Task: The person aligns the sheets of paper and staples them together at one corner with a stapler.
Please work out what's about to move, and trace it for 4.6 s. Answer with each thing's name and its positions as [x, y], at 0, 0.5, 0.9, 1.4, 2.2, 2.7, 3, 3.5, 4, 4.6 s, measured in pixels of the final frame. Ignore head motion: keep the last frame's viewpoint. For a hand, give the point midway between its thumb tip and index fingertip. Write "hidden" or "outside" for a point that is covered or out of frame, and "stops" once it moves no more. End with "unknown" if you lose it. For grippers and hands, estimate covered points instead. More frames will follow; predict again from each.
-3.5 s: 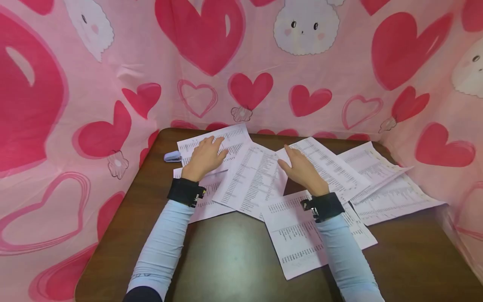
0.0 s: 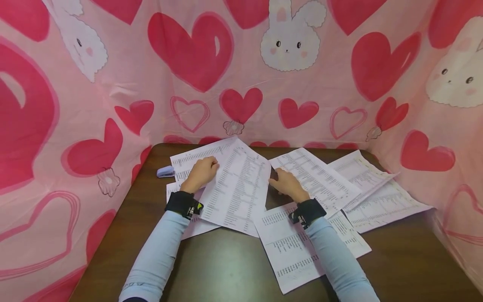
printed paper sheet: [237, 186] [234, 178] [231, 175] [230, 174] [240, 174] [250, 186] [253, 190] [256, 205] [258, 220] [259, 234]
left hand: [214, 165] [209, 159] [205, 155] [201, 154] [205, 159] [213, 172] [216, 177] [218, 195] [219, 208] [221, 219]
right hand: [270, 176] [262, 174] [260, 168] [259, 161] [273, 158] [281, 166] [286, 171] [286, 184] [288, 197] [289, 209]

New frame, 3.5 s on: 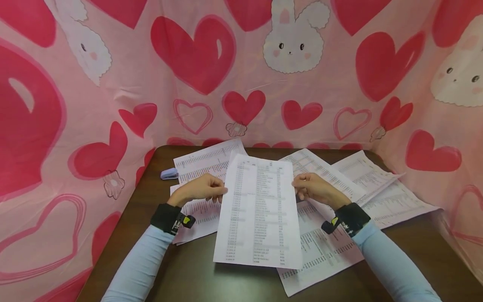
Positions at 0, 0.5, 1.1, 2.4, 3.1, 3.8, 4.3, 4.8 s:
printed paper sheet: [260, 207] [262, 222] [263, 236] [264, 244] stops
left hand: [221, 197] [223, 210] [225, 221] [223, 228] [219, 194] [208, 149] [205, 144] [197, 140]
right hand: [290, 186] [292, 198] [292, 210] [291, 216] [271, 192] [237, 185] [228, 182] [222, 182]

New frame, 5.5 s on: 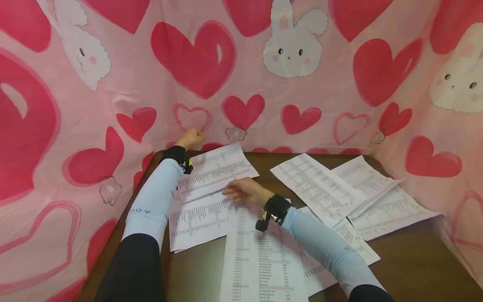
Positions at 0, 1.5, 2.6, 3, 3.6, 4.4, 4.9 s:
printed paper sheet: [215, 172] [217, 174] [221, 172] [223, 173] [228, 169] [239, 177] [242, 183]
left hand: [197, 142] [199, 153] [197, 159] [200, 159] [200, 159] [205, 166] [207, 178]
right hand: [222, 188] [228, 186] [239, 179] [246, 174] [255, 166] [265, 166] [269, 171]

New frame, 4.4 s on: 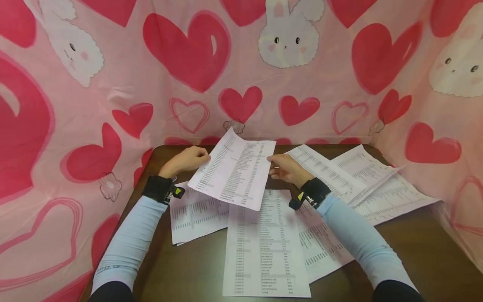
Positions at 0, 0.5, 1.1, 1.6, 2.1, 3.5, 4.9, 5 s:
printed paper sheet: [236, 170] [240, 176] [249, 181] [249, 182] [250, 187] [259, 205] [263, 237] [263, 237]
left hand: [203, 161] [205, 172] [212, 186] [212, 190] [213, 197] [221, 189] [226, 218] [226, 218]
right hand: [263, 159] [267, 164] [275, 167] [275, 171] [277, 176] [286, 188] [291, 218] [292, 218]

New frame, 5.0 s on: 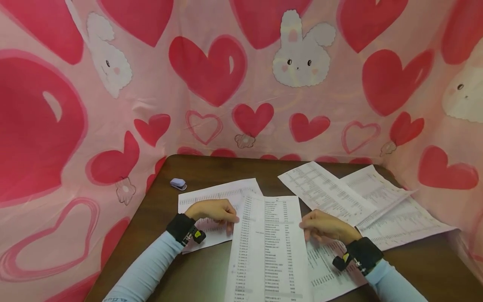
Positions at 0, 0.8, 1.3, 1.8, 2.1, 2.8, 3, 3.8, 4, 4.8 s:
left hand: [233, 227] [234, 234] [235, 234] [233, 236] [233, 237] [230, 215] [229, 207] [222, 182] [221, 179] [233, 178]
right hand: [298, 232] [298, 239] [297, 238] [297, 239] [298, 239] [300, 220] [297, 216] [279, 200] [274, 196] [255, 179]

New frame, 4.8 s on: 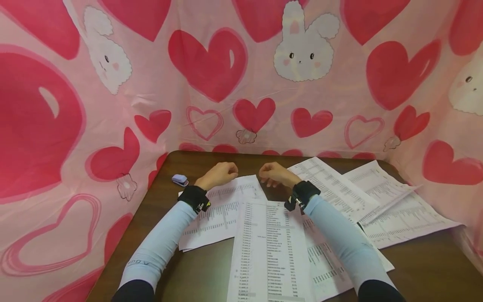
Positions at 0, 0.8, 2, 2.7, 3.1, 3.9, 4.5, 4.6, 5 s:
printed paper sheet: [219, 211] [223, 214] [220, 211] [214, 205] [215, 199] [211, 194] [206, 194] [207, 193] [213, 193]
left hand: [234, 175] [244, 181] [234, 168] [218, 158] [208, 153] [194, 147] [189, 148] stops
right hand: [256, 176] [253, 178] [252, 184] [254, 191] [255, 188] [244, 184] [240, 180] [241, 177] [247, 170]

